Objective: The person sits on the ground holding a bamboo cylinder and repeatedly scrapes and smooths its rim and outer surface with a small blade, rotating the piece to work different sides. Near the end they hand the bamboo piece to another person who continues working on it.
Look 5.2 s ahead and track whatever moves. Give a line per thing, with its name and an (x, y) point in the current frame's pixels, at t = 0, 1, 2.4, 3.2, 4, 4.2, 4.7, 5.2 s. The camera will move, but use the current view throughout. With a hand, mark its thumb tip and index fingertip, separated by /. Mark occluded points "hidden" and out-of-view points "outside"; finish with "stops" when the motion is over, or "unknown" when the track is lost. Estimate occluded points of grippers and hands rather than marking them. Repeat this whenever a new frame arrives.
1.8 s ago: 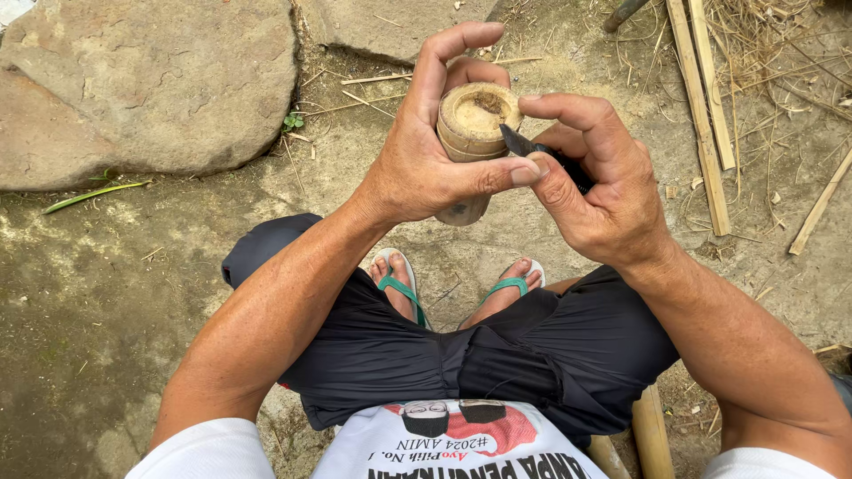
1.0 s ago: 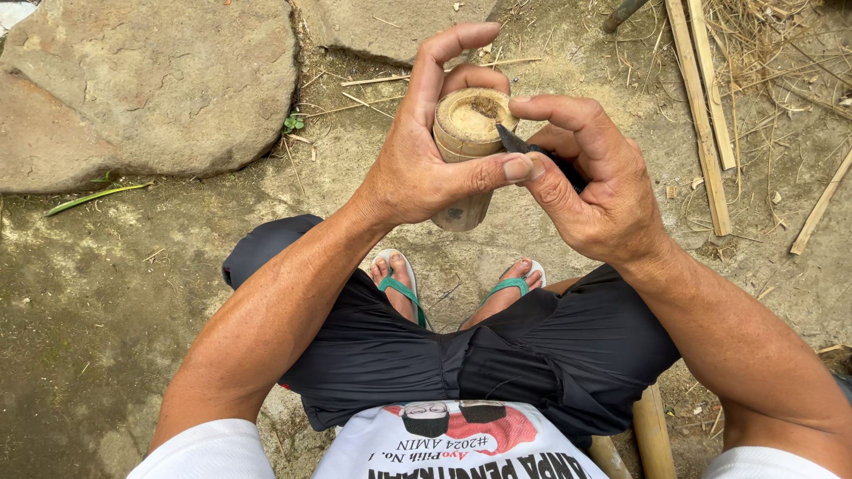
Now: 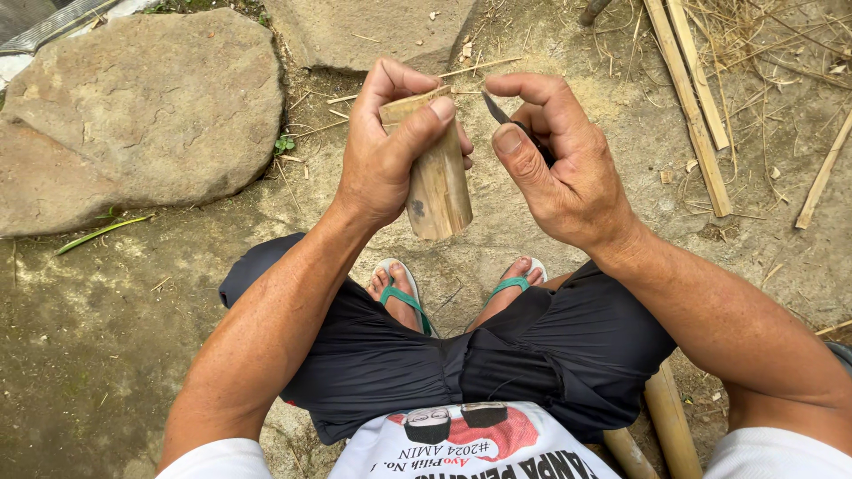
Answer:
short bamboo cylinder: (431, 166) (448, 174) stops
small black knife: (516, 129) (506, 142) (502, 143) (509, 145) (512, 147) (512, 149) (510, 149) (514, 138)
left hand: (441, 105)/(428, 89) (445, 131)/(466, 84) (478, 154)/(464, 124) (485, 155)/(463, 135) (487, 162)/(463, 132) (488, 165)/(463, 136) (488, 164)/(462, 133) (485, 153)/(456, 130)
right hand: (498, 138)/(500, 90) (483, 151)/(492, 80) (481, 155)/(493, 102) (481, 160)/(498, 99) (485, 160)/(500, 98) (485, 163)/(496, 101) (485, 163)/(496, 100) (493, 150)/(500, 92)

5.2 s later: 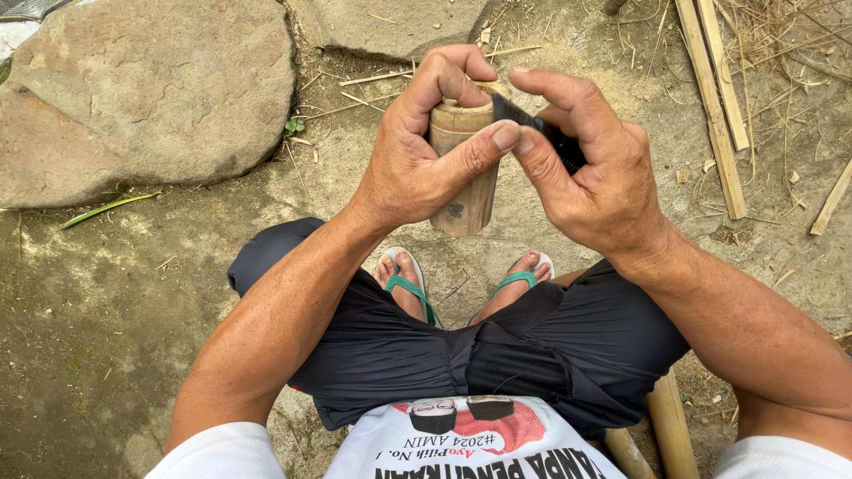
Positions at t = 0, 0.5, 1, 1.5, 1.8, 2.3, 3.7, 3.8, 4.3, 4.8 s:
short bamboo cylinder: (465, 160) (439, 131) (447, 127) (467, 113) (496, 99) (508, 87) (518, 70) (519, 70) (510, 68) (507, 67)
small black knife: (538, 128) (536, 122) (547, 115) (547, 123) (560, 98) (564, 120) (519, 139) stops
left hand: (507, 142)/(477, 117) (421, 79)/(441, 46) (420, 65)/(452, 45) (454, 97)/(449, 29) (480, 135)/(470, 29) (478, 129)/(480, 68) (503, 157)/(495, 81) (502, 157)/(494, 81) (505, 148)/(494, 86) (505, 146)/(492, 85)
right hand: (515, 140)/(526, 79) (517, 137)/(526, 67) (529, 122)/(534, 60) (494, 159)/(526, 61) (493, 156)/(529, 65) (517, 131)/(541, 69) (507, 158)/(513, 76) (507, 158)/(516, 83) (508, 150)/(511, 75) (507, 147)/(508, 84)

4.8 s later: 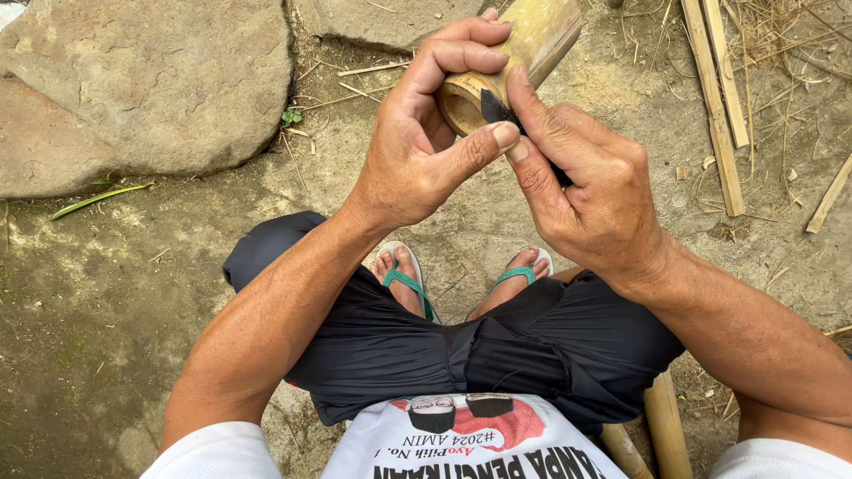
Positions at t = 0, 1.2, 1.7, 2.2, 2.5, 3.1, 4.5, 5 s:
short bamboo cylinder: (513, 59) (518, 63) (516, 66) (509, 64) (509, 65) (509, 70) (487, 76) (481, 83)
small black knife: (519, 129) (527, 132) (525, 133) (522, 130) (522, 129) (557, 115) (487, 108) (489, 111)
left hand: (508, 140)/(497, 77) (512, 146)/(500, 60) (512, 144)/(503, 76) (512, 142)/(498, 79) (511, 141)/(496, 83) (513, 136)/(475, 42) (495, 135)/(446, 30) (493, 135)/(450, 37)
right hand: (511, 141)/(514, 75) (517, 147)/(528, 77) (515, 144)/(522, 77) (515, 142)/(521, 82) (513, 142)/(517, 77) (553, 126)/(563, 58) (500, 153)/(508, 140) (499, 158)/(506, 152)

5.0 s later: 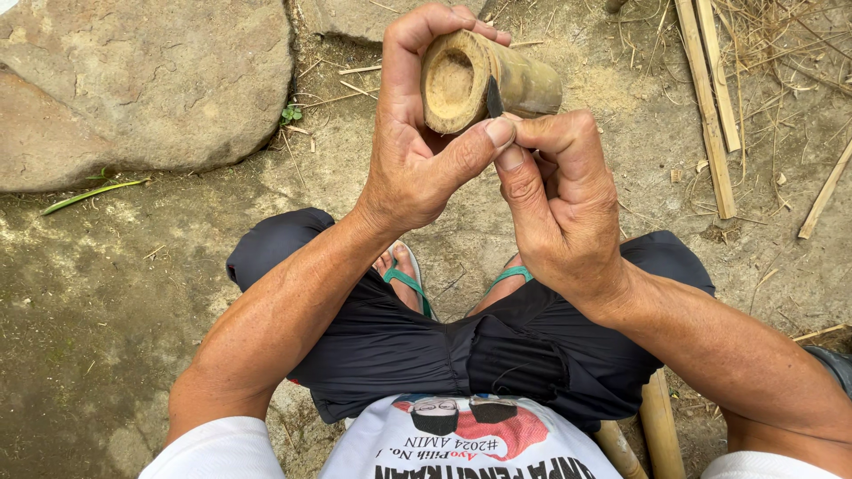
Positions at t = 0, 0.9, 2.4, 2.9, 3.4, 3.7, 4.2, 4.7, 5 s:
short bamboo cylinder: (490, 81) (485, 82) (481, 89) (480, 98) (478, 96) (477, 99) (477, 102) stops
left hand: (501, 133)/(460, 35) (500, 133)/(454, 36) (498, 151)/(450, 45) (499, 142)/(456, 60) (498, 153)/(450, 58) (501, 150)/(453, 63) (496, 142)/(452, 69) stops
right hand: (505, 156)/(512, 150) (517, 161)/(525, 142) (503, 172)/(511, 159) (503, 170)/(511, 164) (505, 177)/(513, 162) (506, 174)/(511, 162) (503, 168)/(509, 160) stops

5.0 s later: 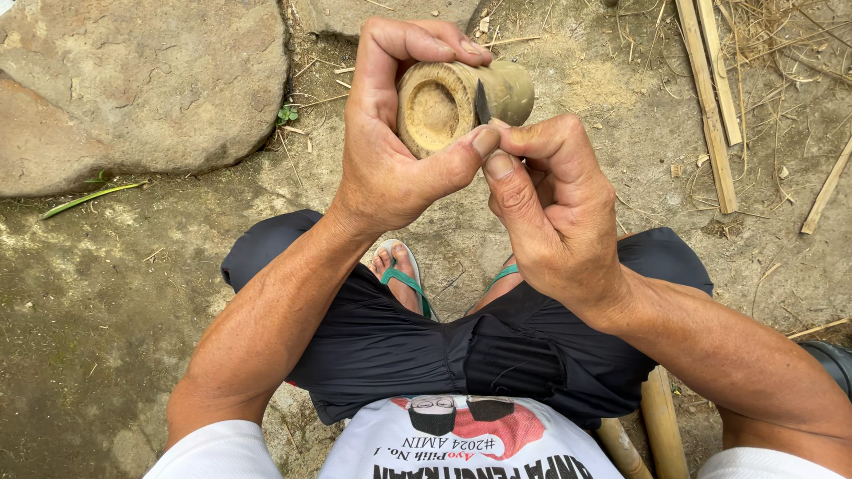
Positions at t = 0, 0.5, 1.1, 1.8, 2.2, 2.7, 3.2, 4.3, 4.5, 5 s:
small black knife: (485, 114) (475, 120) (480, 117) (477, 124) (477, 123) (479, 117) (476, 122) (472, 128) (470, 125) (479, 122)

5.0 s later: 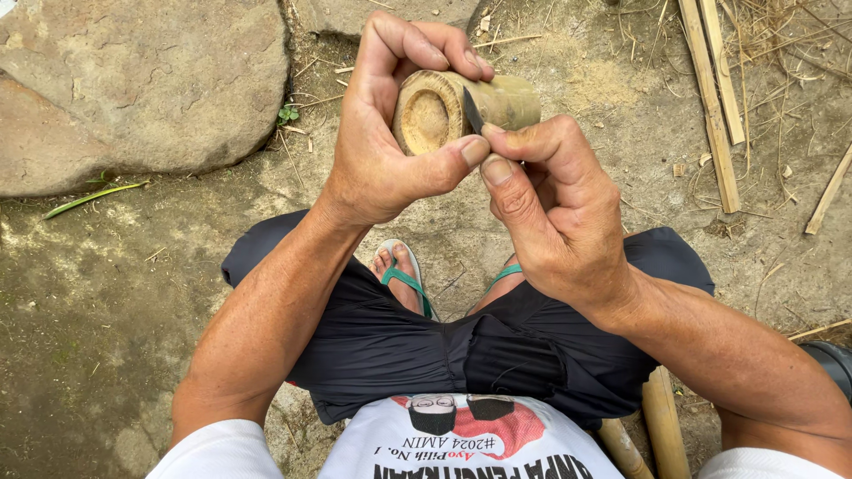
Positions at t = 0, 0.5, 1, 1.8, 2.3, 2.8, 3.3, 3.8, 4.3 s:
short bamboo cylinder: (465, 113) (457, 118) (461, 110) (476, 95) (475, 87) (485, 86) (481, 92) stops
small black knife: (477, 122) (464, 136) (489, 122) (540, 113) (532, 97) (485, 120) stops
left hand: (476, 151)/(429, 77) (473, 157)/(424, 79) (474, 143)/(426, 72) (481, 130)/(459, 38) (481, 118)/(462, 30) (483, 157)/(457, 53) (488, 145)/(467, 70) (492, 149)/(467, 67) (490, 144)/(472, 81)
right hand: (492, 174)/(494, 157) (484, 185)/(486, 168) (499, 158)/(504, 134) (487, 147)/(517, 69) (531, 124)/(539, 46) (500, 157)/(500, 130) (492, 164)/(501, 157) stops

